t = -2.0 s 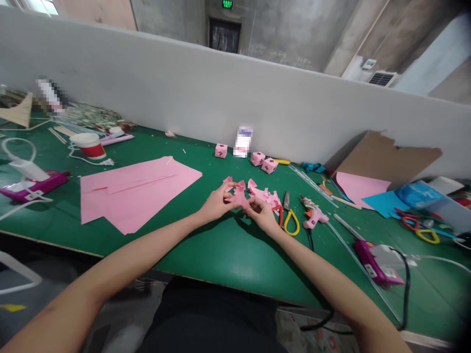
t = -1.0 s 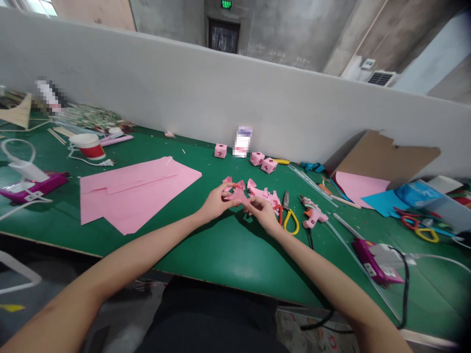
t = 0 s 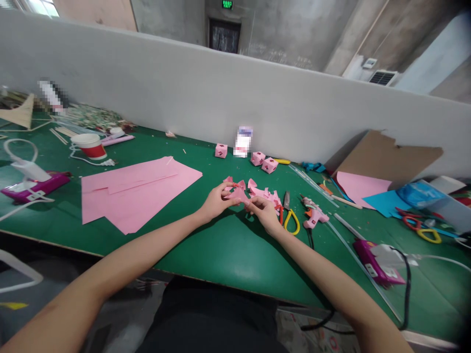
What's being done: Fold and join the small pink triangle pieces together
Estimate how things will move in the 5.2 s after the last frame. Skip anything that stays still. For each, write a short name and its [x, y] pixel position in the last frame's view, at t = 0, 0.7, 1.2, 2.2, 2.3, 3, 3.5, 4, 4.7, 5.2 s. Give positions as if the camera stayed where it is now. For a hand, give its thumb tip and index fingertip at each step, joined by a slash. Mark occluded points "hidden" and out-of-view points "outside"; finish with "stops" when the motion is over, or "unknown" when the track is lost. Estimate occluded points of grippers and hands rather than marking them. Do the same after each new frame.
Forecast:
small pink folded paper piece: [238, 197] [238, 196] [238, 195] [240, 199] [240, 199] [243, 203] [244, 203] [242, 204] stops
right hand: [246, 203]/[246, 206] [246, 202]/[245, 204] [247, 201]/[247, 204] [243, 207]/[244, 209] [242, 207]/[243, 210] [240, 210]/[239, 212] [240, 210]/[240, 212] [248, 201]/[248, 204] stops

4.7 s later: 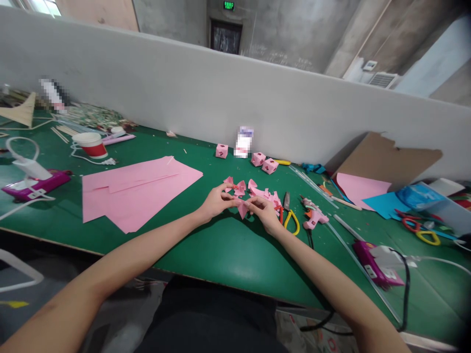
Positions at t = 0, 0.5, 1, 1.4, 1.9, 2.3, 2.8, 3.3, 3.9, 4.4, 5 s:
left hand: [243, 203]/[237, 189] [243, 201]/[238, 189] [241, 198]/[237, 187] [242, 199]/[238, 185] [238, 193]/[234, 184] [242, 201]/[236, 189] [240, 198]/[234, 185] [239, 198]/[233, 186] [240, 200]/[237, 188] [238, 197]/[234, 186] [237, 196]/[233, 185]
right hand: [246, 203]/[245, 205] [247, 203]/[248, 207] [247, 203]/[248, 207] [247, 203]/[249, 207] [249, 201]/[249, 206] [250, 198]/[249, 204] [247, 204]/[247, 203] [249, 199]/[247, 202] [241, 208]/[246, 206] [249, 199]/[245, 204] [243, 211]/[239, 196]

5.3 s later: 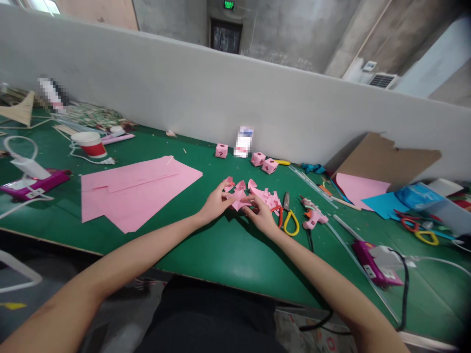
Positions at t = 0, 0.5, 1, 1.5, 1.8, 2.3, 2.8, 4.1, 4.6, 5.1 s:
small pink folded paper piece: [238, 199] [239, 199] [240, 201] [240, 200] [241, 198] [242, 195] [244, 193] [228, 197] [240, 202] [242, 206]
left hand: [237, 198]/[234, 186] [242, 205]/[237, 186] [240, 205]/[238, 189] [241, 203]/[237, 188] [241, 202]/[236, 187] [240, 197]/[234, 185] [237, 194]/[232, 184] [235, 196]/[234, 186] [236, 204]/[240, 192] [239, 201]/[241, 194]
right hand: [243, 207]/[242, 202] [246, 203]/[247, 200] [243, 206]/[244, 202] [243, 205]/[244, 207] [245, 202]/[245, 208] [249, 199]/[249, 206] [251, 197]/[250, 203] [258, 250]/[239, 219] [245, 201]/[241, 198] [247, 203]/[246, 199]

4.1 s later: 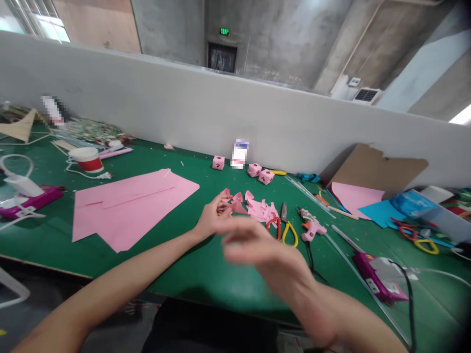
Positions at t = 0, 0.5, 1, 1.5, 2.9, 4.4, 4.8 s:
small pink folded paper piece: [224, 211] [237, 215] [239, 219] [239, 221] [237, 217] stops
left hand: [232, 209]/[231, 199] [232, 217]/[237, 205] [236, 214]/[238, 207] [238, 217]/[236, 208] [235, 214]/[233, 205] [238, 219]/[237, 204] [242, 222]/[239, 205]
right hand: [254, 271]/[235, 237] [242, 214]/[238, 211] [244, 216]/[243, 212] [242, 219]/[245, 217] [249, 211]/[244, 214] [247, 214]/[249, 212] [243, 218]/[246, 214]

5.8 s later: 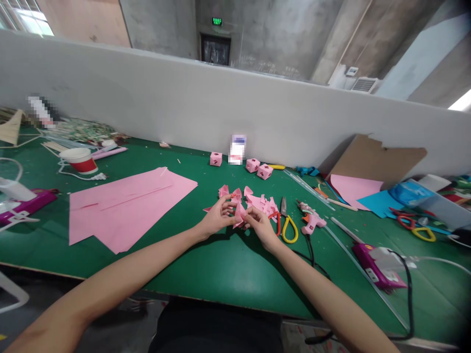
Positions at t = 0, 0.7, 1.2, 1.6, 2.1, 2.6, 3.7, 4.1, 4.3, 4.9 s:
small pink folded paper piece: [241, 215] [230, 214] [229, 214] [234, 211] [234, 210] [234, 209] [236, 213] stops
left hand: [242, 220]/[236, 198] [241, 213]/[234, 200] [241, 216]/[235, 201] [240, 214]/[232, 199] stops
right hand: [241, 214]/[244, 218] [236, 222]/[234, 221] [233, 224]/[234, 225] [239, 216]/[239, 216] [239, 216]/[238, 217] [239, 216]/[239, 219] [235, 220]/[236, 224] stops

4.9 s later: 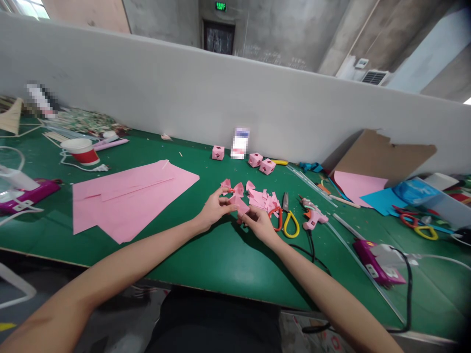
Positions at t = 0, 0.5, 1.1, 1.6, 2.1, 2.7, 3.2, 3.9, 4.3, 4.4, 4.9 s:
small pink folded paper piece: [240, 206] [240, 205] [240, 209] [242, 216] [244, 222] [243, 220] [244, 215] [237, 210] [239, 212] [239, 212] [238, 208]
right hand: [239, 213]/[238, 217] [238, 213]/[240, 217] [241, 211]/[241, 216] [243, 209]/[242, 215] [245, 207]/[247, 215] [245, 207]/[246, 215] [247, 205]/[248, 213] [241, 210]/[241, 209] [239, 213]/[241, 209] [239, 213]/[241, 209] [242, 209]/[243, 208]

